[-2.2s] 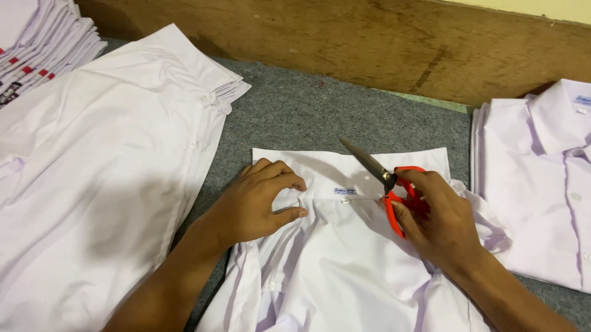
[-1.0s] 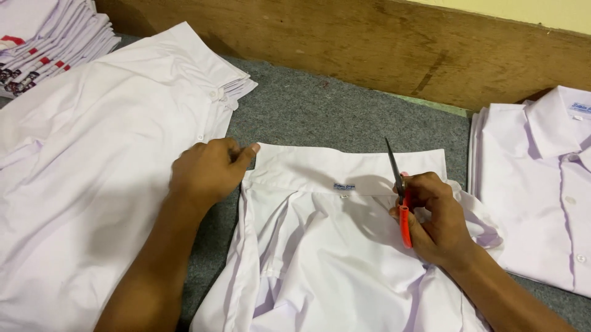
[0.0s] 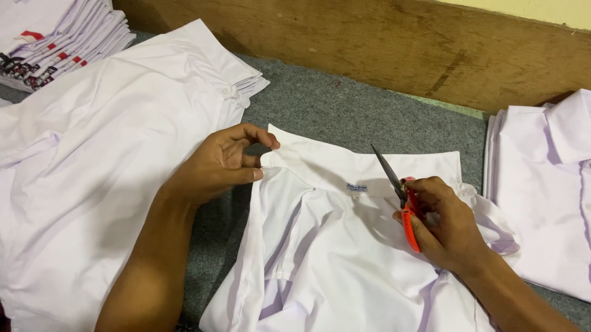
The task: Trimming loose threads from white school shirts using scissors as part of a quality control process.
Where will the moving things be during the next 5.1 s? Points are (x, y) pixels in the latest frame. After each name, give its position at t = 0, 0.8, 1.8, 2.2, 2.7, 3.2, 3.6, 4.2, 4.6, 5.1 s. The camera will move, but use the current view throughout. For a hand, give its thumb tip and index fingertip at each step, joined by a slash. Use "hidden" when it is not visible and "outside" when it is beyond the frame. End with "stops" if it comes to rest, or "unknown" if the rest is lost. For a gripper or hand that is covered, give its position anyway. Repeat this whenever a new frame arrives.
red-handled scissors: (404, 196) (398, 200) (399, 198) (383, 200) (382, 204) (444, 163) (568, 113) (484, 136) (491, 135) (518, 131)
white school shirt with badge: (356, 251) (349, 248) (349, 247) (354, 244) (357, 244) (358, 242) (361, 240) (350, 239) (360, 250) (364, 253)
left hand: (263, 174)/(269, 146) (251, 163)/(268, 144) (276, 156)/(276, 154) (296, 185)/(299, 176) (302, 210)/(312, 180) (291, 173)/(269, 146) (273, 163)/(275, 135) (286, 139)/(296, 117) (479, 190)/(486, 185) (507, 235)/(497, 223)
right hand: (400, 214)/(408, 186) (401, 218)/(402, 191) (405, 220)/(414, 185) (393, 222)/(396, 192) (396, 224)/(391, 193) (440, 185)/(457, 157) (556, 120)/(567, 121) (483, 148)/(491, 137) (485, 150)/(501, 137) (505, 141)/(518, 137)

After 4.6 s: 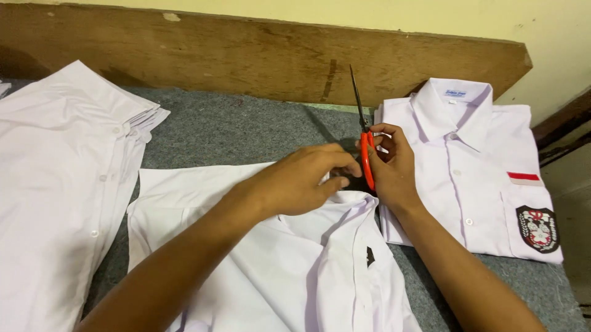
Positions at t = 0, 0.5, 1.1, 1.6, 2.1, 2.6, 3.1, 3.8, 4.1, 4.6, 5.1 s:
red-handled scissors: (365, 129) (382, 122) (378, 122) (377, 122) (374, 124) (374, 123) (373, 123) (382, 212) stops
white school shirt with badge: (263, 258) (273, 260) (262, 249) (263, 251) (263, 250) (263, 250) (263, 251) (266, 245) stops
left hand: (346, 181)/(354, 175) (377, 213)/(374, 204) (325, 205)/(333, 206) (304, 183)/(310, 184) (323, 193)/(330, 175) (324, 204)/(342, 171) (328, 195)/(334, 182) (326, 193)/(337, 187) stops
right hand: (362, 142)/(372, 129) (374, 132)/(385, 127) (369, 133)/(380, 126) (368, 135)/(379, 127) (366, 136)/(378, 126) (366, 137)/(378, 126) (365, 135)/(377, 124) (390, 231)/(395, 198) (392, 233)/(400, 205) (394, 231)/(396, 204) (401, 237)/(399, 204)

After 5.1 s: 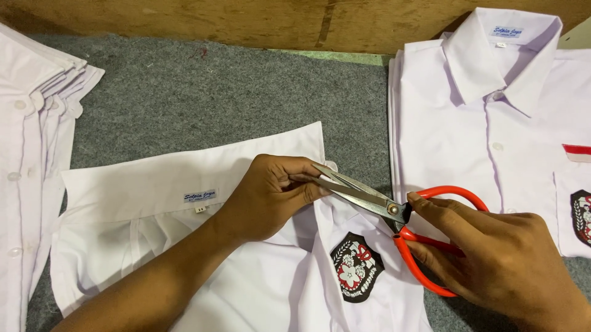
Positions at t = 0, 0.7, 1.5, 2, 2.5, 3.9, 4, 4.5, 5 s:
red-handled scissors: (398, 212) (399, 217) (401, 222) (400, 220) (421, 203) (403, 237) (402, 240) (397, 239) (395, 237)
left hand: (327, 190)/(336, 184) (331, 196)/(339, 189) (332, 196)/(341, 186) (335, 199)/(346, 192) (331, 185)/(340, 184) (322, 172)/(325, 174) (322, 172)/(324, 172) (325, 178)/(324, 171) (326, 178)/(326, 172)
right hand: (422, 245)/(423, 203) (416, 247)/(419, 209) (418, 251)/(418, 202) (418, 249)/(417, 205) (424, 240)/(437, 193) (414, 274)/(405, 228) (413, 281)/(407, 231) (408, 276)/(402, 227) (405, 271)/(400, 223)

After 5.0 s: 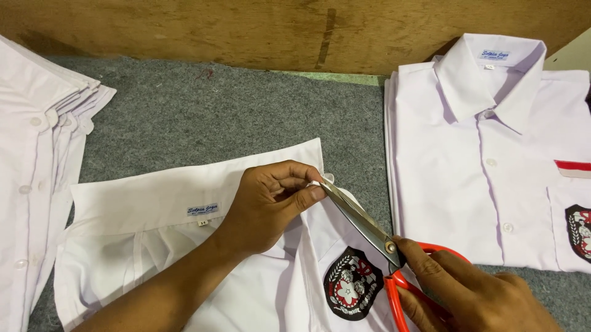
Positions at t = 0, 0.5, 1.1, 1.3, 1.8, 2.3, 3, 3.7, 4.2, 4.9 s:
red-handled scissors: (392, 251) (392, 252) (411, 224) (422, 196) (404, 195) (387, 214) (392, 216) (396, 214) (422, 193) (427, 170)
left hand: (324, 193)/(324, 187) (323, 193)/(324, 189) (322, 191)/(323, 187) (318, 187)/(327, 179) (317, 187)/(319, 154) (309, 175)/(321, 163) (318, 177)/(323, 179) (316, 173)/(324, 177) (259, 121)/(266, 125) (185, 111)/(210, 80)
right hand: (403, 286)/(397, 237) (403, 286)/(396, 239) (416, 260)/(418, 215) (427, 229)/(431, 192) (409, 230)/(415, 188) (402, 232)/(398, 200) (411, 227)/(404, 198) (411, 221)/(408, 192) (436, 199)/(438, 173) (429, 195)/(436, 165)

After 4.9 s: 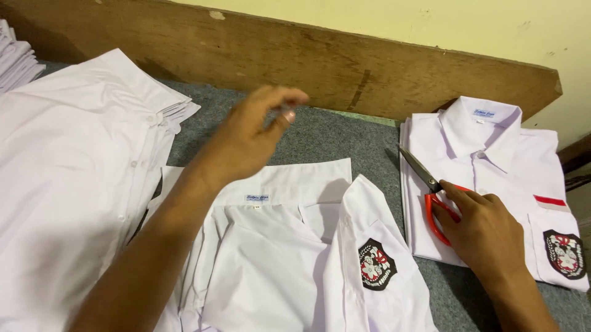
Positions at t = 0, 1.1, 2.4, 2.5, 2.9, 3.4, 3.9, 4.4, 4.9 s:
red-handled scissors: (435, 187) (420, 195) stops
white school shirt with badge: (286, 254) (293, 264) (290, 274) (291, 273) (290, 277) (293, 278) (293, 278) (293, 284) (295, 293)
left hand: (289, 115)/(305, 99) (354, 218)/(373, 166) (346, 219)/(363, 157) (344, 221)/(363, 160) (342, 203)/(352, 152) (251, 133)/(253, 106) (326, 180)/(340, 138) (327, 212)/(336, 187) (281, 176)/(272, 143)
right hand: (436, 207)/(442, 186) (371, 205)/(367, 190) (369, 212)/(369, 209) (365, 215)/(363, 209) (412, 147)/(407, 160) (353, 155)/(350, 142) (377, 157)/(374, 147) (359, 239)/(341, 210) (384, 267)/(384, 262)

